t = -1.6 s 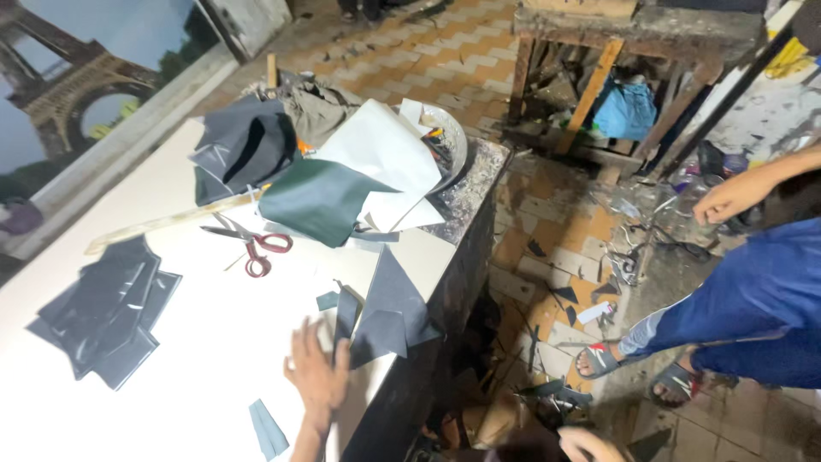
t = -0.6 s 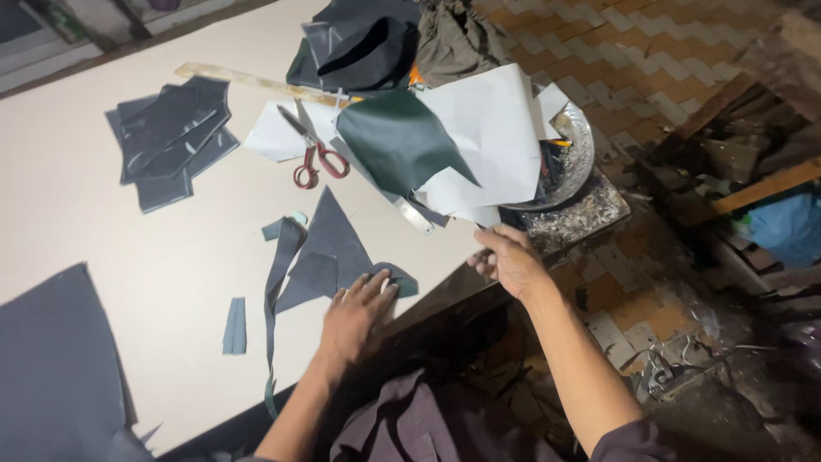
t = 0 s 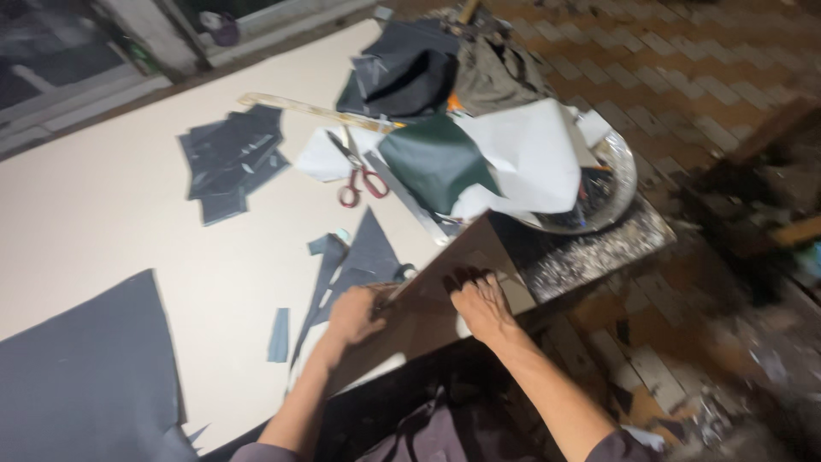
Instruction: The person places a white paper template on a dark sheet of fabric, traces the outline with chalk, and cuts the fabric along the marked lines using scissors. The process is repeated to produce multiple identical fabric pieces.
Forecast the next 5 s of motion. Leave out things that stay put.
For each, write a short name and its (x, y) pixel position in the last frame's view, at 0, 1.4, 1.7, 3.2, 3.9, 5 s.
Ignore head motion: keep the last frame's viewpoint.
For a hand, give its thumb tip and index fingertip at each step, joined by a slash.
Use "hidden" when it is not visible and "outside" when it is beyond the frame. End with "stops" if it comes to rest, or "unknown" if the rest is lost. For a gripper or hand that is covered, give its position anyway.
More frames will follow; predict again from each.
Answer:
white paper template: hidden (488, 303) (381, 298) (335, 292) (338, 286) (335, 295)
white paper template: hidden hidden hidden (386, 286) (416, 295) (419, 288)
triangular dark fabric scrap: (369, 257) (375, 416) hidden (155, 358) stops
long dark fabric strip: (321, 282) hidden hidden (102, 400) stops
left hand: (382, 322)/(399, 291) (330, 429)/(332, 412) outside (317, 310)/(315, 288) (305, 308)/(307, 281) (325, 320)/(334, 311)
right hand: (471, 306)/(464, 304) (491, 313)/(490, 302) (405, 295)/(382, 293) (398, 288)/(407, 278) (438, 290)/(449, 277) (437, 287)/(447, 275)

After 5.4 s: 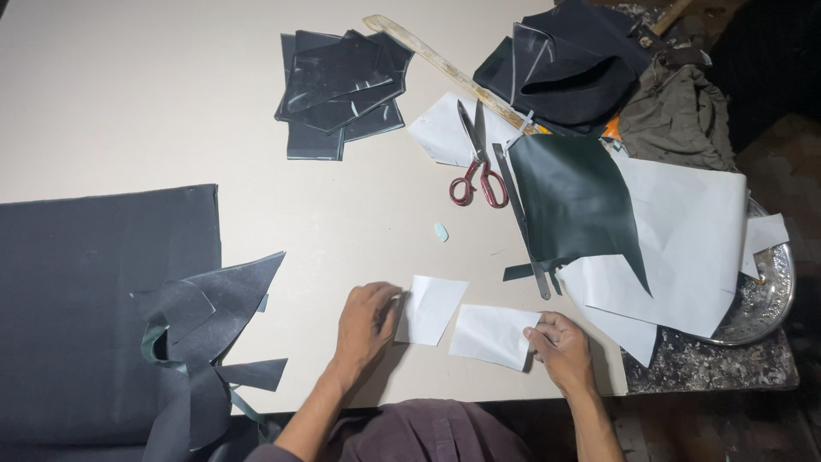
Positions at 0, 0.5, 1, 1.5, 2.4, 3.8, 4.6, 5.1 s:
white paper template: (431, 309) (435, 307) (432, 306) (417, 292) (413, 305) (422, 296) stops
white paper template: (494, 336) (499, 330) (497, 351) (498, 353) (499, 331) (511, 343) (390, 257) (398, 251)
round silver-grey pot: hidden hidden hidden hidden (679, 387) (611, 364) (551, 317) (609, 340)
left hand: (393, 307)/(398, 291) (404, 308)/(395, 291) (407, 329)/(401, 306) (403, 301)/(402, 278) (366, 325)/(372, 305) (473, 341)/(462, 306) (371, 270)/(359, 269) (376, 270)/(361, 270)
right hand: (527, 332)/(532, 321) (528, 331)/(535, 318) (526, 351)/(532, 339) (528, 353)/(532, 343) (526, 343)/(534, 337) (568, 378)/(656, 368) (537, 353)/(597, 328) (576, 355)/(631, 354)

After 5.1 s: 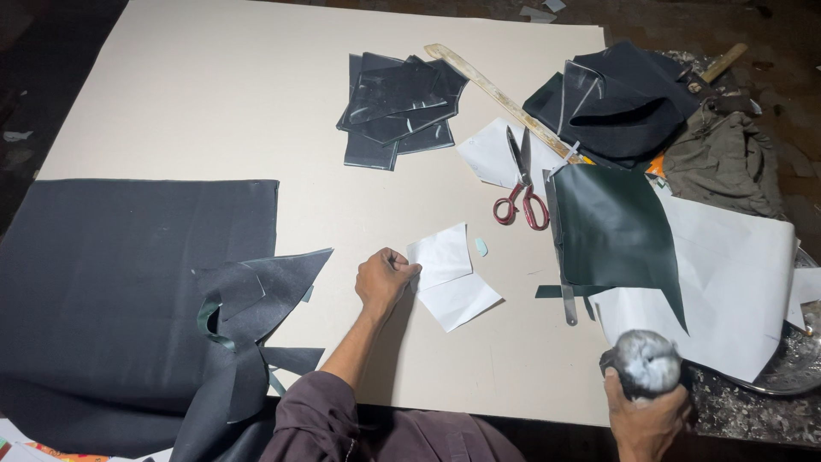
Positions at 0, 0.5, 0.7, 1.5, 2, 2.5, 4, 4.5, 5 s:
white paper template: (459, 302) (459, 302) (459, 302) (457, 313) (473, 326) (504, 329) (511, 310) (548, 313) (548, 313)
white paper template: (440, 255) (433, 254) (440, 253) (420, 246) (428, 269) (454, 292) (518, 278) stops
triangular dark fabric scrap: (263, 293) (263, 293) (263, 293) (263, 293) (263, 293) (263, 293) (416, 293) (440, 282) (419, 315)
left hand: (417, 271)/(403, 270) (417, 269)/(400, 268) (417, 271)/(400, 271) (398, 263)/(386, 261) (410, 289)/(411, 290) (437, 317)/(429, 305) (414, 279)/(428, 256) (416, 307)/(393, 294) (377, 300)/(377, 285)
right hand: (609, 376)/(666, 382) (578, 403)/(610, 396) (519, 364)/(523, 347) (436, 343)/(440, 301) (486, 343)/(508, 330) (516, 324)/(524, 310) (524, 318)/(544, 293) (475, 335)/(486, 316) (434, 384)/(435, 373)

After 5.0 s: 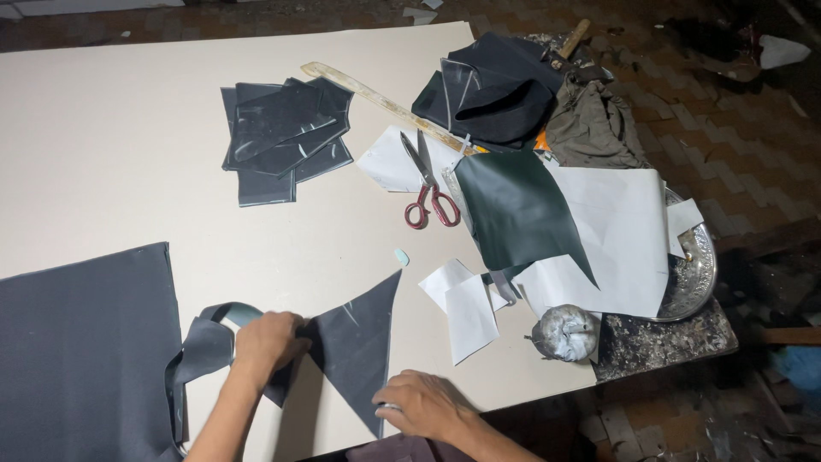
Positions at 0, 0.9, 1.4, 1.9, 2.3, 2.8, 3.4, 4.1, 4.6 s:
white paper template: (471, 318) (452, 319) (395, 347) (390, 353) (398, 366) (403, 364) (394, 357) (360, 346) (332, 323)
triangular dark fabric scrap: (355, 344) (324, 319) (322, 316) (322, 316) (322, 316) (322, 316) (322, 316) (322, 316) (327, 290)
left hand: (308, 342)/(305, 326) (390, 342)/(370, 303) (377, 338)/(377, 333) (372, 341)/(370, 339) (374, 372)/(381, 363) (363, 391)/(382, 381) (373, 367)/(373, 341) (342, 350)/(328, 336) (313, 320)/(293, 314)
right hand: (382, 413)/(382, 400) (463, 299)/(469, 280) (439, 318)/(425, 324) (443, 322)/(425, 332) (436, 369)/(425, 358) (445, 364)/(434, 364) (429, 369)/(423, 369) (392, 343)/(400, 323) (357, 341)/(371, 308)

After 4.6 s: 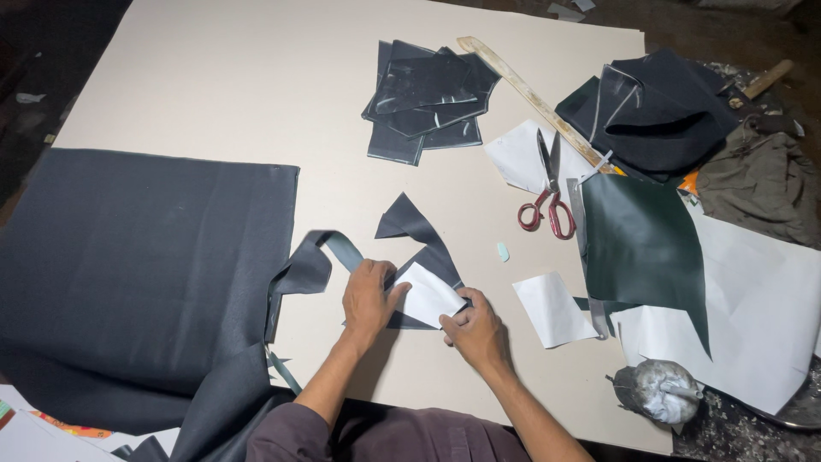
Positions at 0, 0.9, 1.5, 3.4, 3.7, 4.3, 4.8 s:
white paper template: (428, 295) (433, 308) (435, 311) (520, 294) (507, 304) (630, 303) (578, 361)
triangular dark fabric scrap: (430, 263) (431, 272) (430, 273) (616, 178) stops
green leather-like sheet with dark backing: (643, 244) (643, 244) (643, 244) (643, 244) (643, 244) (622, 245) (522, 300)
small dark fabric offcut: hidden hidden hidden (385, 311) (385, 311) (358, 295) (365, 302)
left hand: (406, 287)/(390, 274) (396, 339)/(377, 326) (394, 338)/(381, 325) (398, 331)/(379, 282) (426, 344)/(421, 293) (400, 331)/(394, 296) (448, 279)/(431, 239)
right hand: (442, 320)/(462, 294) (463, 305)/(471, 302) (467, 307)/(474, 305) (552, 298)/(560, 291) (539, 304)/(544, 296) (669, 290)/(674, 283) (611, 286)/(622, 271)

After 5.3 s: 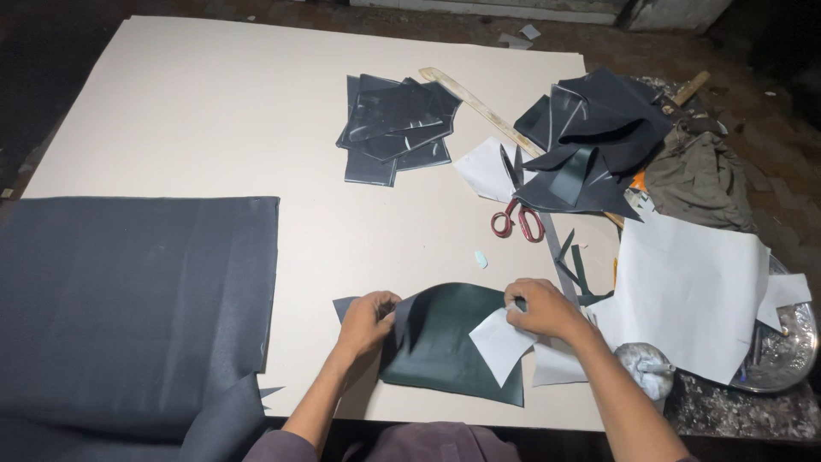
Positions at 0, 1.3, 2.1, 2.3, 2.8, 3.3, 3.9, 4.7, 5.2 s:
white paper template: (502, 343) hidden (455, 348) (490, 337) (574, 355) (574, 363) (592, 362) (427, 337) (425, 333)
green leather-like sheet with dark backing: (449, 340) (466, 352) (473, 350) (469, 362) (488, 352) (486, 355) (477, 267) (446, 307) (443, 306)
left hand: (400, 311)/(402, 302) (424, 371)/(434, 350) (421, 359)/(428, 332) (438, 387)/(456, 324) (443, 376)/(485, 329) (448, 363)/(454, 345) (462, 304)/(464, 300) (371, 357)/(364, 346) (440, 384)/(435, 338)
right hand: (515, 312)/(516, 305) (521, 384)/(522, 384) (484, 345)/(489, 344) (524, 344)/(527, 339) (619, 376)/(628, 371) (617, 383)/(625, 375) (637, 385)/(639, 382) (456, 328)/(465, 326) (471, 347)/(487, 327)

